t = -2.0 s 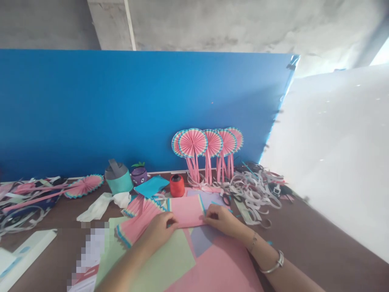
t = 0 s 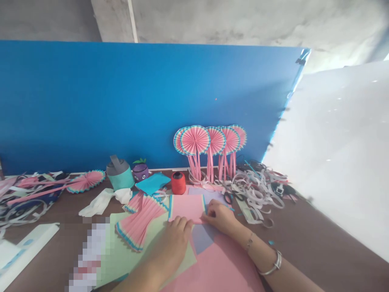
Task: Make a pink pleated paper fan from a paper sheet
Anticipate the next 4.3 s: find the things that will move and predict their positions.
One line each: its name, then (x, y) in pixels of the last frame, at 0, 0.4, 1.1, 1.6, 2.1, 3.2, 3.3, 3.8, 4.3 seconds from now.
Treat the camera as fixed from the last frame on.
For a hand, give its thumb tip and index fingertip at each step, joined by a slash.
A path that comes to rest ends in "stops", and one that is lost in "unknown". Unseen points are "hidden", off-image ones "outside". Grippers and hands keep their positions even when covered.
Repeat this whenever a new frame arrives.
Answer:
pink paper sheet with blue-trimmed edges: (187, 208) (187, 209) (188, 209) (188, 209) (179, 205) (189, 210) stops
left hand: (181, 238)/(193, 224) (177, 241)/(189, 223) (170, 239)/(174, 239) (162, 222)/(167, 221) (187, 217)/(185, 222) (176, 223)/(181, 228) (175, 222)/(180, 226) (172, 218)/(175, 221) (171, 217)/(174, 221)

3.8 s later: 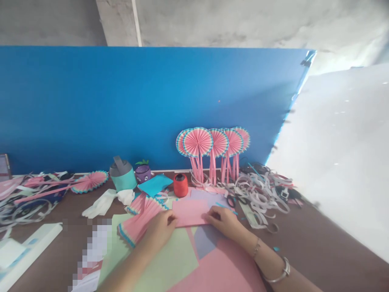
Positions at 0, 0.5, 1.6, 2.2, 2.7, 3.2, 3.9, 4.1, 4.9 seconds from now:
pink paper sheet with blue-trimmed edges: (191, 213) (191, 212) (191, 212) (190, 211) (190, 212) (180, 207) (191, 213) stops
left hand: (174, 221)/(177, 224) (173, 219)/(176, 223) (174, 219)/(183, 218) (178, 235)/(191, 223) (165, 233)/(171, 234) (189, 220)/(190, 223) (183, 225)/(186, 226) (180, 224)/(182, 229) (175, 221)/(178, 223)
right hand: (205, 215)/(210, 222) (205, 214)/(210, 222) (207, 216)/(210, 222) (204, 228)/(200, 229) (212, 225)/(210, 230) (202, 227)/(196, 228) (207, 220)/(205, 225) (210, 221)/(207, 227) (212, 218)/(209, 221)

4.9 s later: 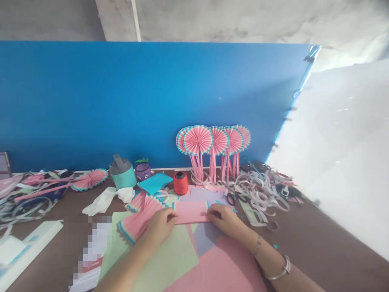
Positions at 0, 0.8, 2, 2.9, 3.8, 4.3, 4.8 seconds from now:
pink paper sheet with blue-trimmed edges: (191, 213) (191, 212) (192, 212) (192, 211) (187, 202) (180, 200) (191, 214)
left hand: (174, 218)/(178, 221) (173, 219)/(177, 222) (175, 227)/(189, 219) (187, 237)/(193, 221) (177, 212)/(176, 217) (180, 213)/(182, 220) (181, 223)/(188, 218)
right hand: (212, 216)/(209, 218) (211, 216)/(208, 218) (214, 217)/(211, 219) (206, 230)/(200, 230) (213, 216)/(209, 218) (202, 226)/(193, 223) (203, 222)/(194, 218)

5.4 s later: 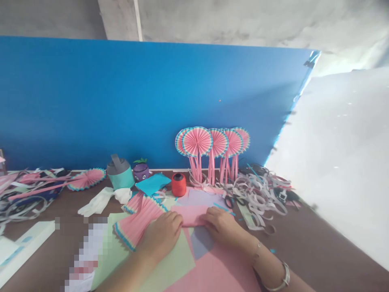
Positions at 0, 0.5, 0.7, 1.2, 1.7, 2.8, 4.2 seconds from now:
left hand: (177, 225)/(180, 228) (176, 223)/(183, 226) (176, 222)/(180, 225) (175, 220)/(176, 222) (174, 220)/(176, 223) (168, 226)/(172, 233) (176, 227)/(179, 233)
right hand: (208, 223)/(202, 222) (210, 221)/(206, 224) (210, 219)/(206, 222) (206, 216)/(210, 222) (207, 216)/(210, 222) (207, 226)/(206, 232) (206, 223)/(205, 228)

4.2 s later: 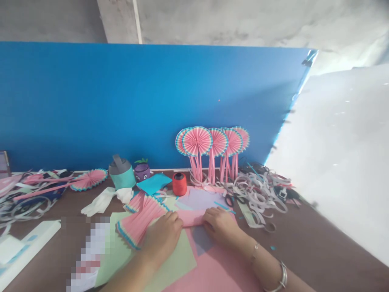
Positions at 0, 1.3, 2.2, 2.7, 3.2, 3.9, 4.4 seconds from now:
pink paper sheet with blue-trimmed edges: (191, 218) (191, 217) (191, 217) (187, 215) (180, 202) (190, 218) (192, 219)
left hand: (178, 226)/(181, 232) (175, 217)/(178, 222) (179, 226)/(189, 225) (160, 219)/(166, 222) (187, 216)/(190, 216) (180, 224)/(187, 222) (177, 224)/(181, 229)
right hand: (207, 221)/(206, 227) (209, 216)/(207, 218) (206, 223)/(198, 224) (210, 219)/(204, 222) (204, 219)/(194, 214) (200, 221)/(192, 218) (206, 221)/(203, 226)

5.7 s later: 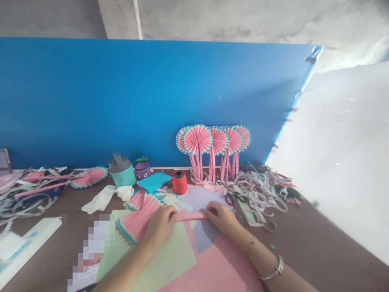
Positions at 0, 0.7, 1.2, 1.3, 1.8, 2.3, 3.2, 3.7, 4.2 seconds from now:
pink paper sheet with blue-trimmed edges: (191, 216) (191, 216) (191, 216) (191, 216) (192, 215) (190, 217) (182, 210) (191, 219) (192, 219)
left hand: (174, 214)/(176, 219) (174, 216)/(177, 220) (174, 217)/(177, 219) (174, 217)/(177, 219) (182, 222)/(194, 216) (165, 219)/(173, 225) (178, 217)/(181, 201) (182, 224)/(187, 219) (180, 222)/(184, 229)
right hand: (206, 210)/(209, 217) (205, 211)/(209, 217) (206, 211)/(209, 217) (207, 212)/(209, 217) (206, 215)/(201, 216) (210, 218)/(208, 223) (201, 231)/(189, 225) (203, 217)/(200, 222) (203, 218)/(203, 224)

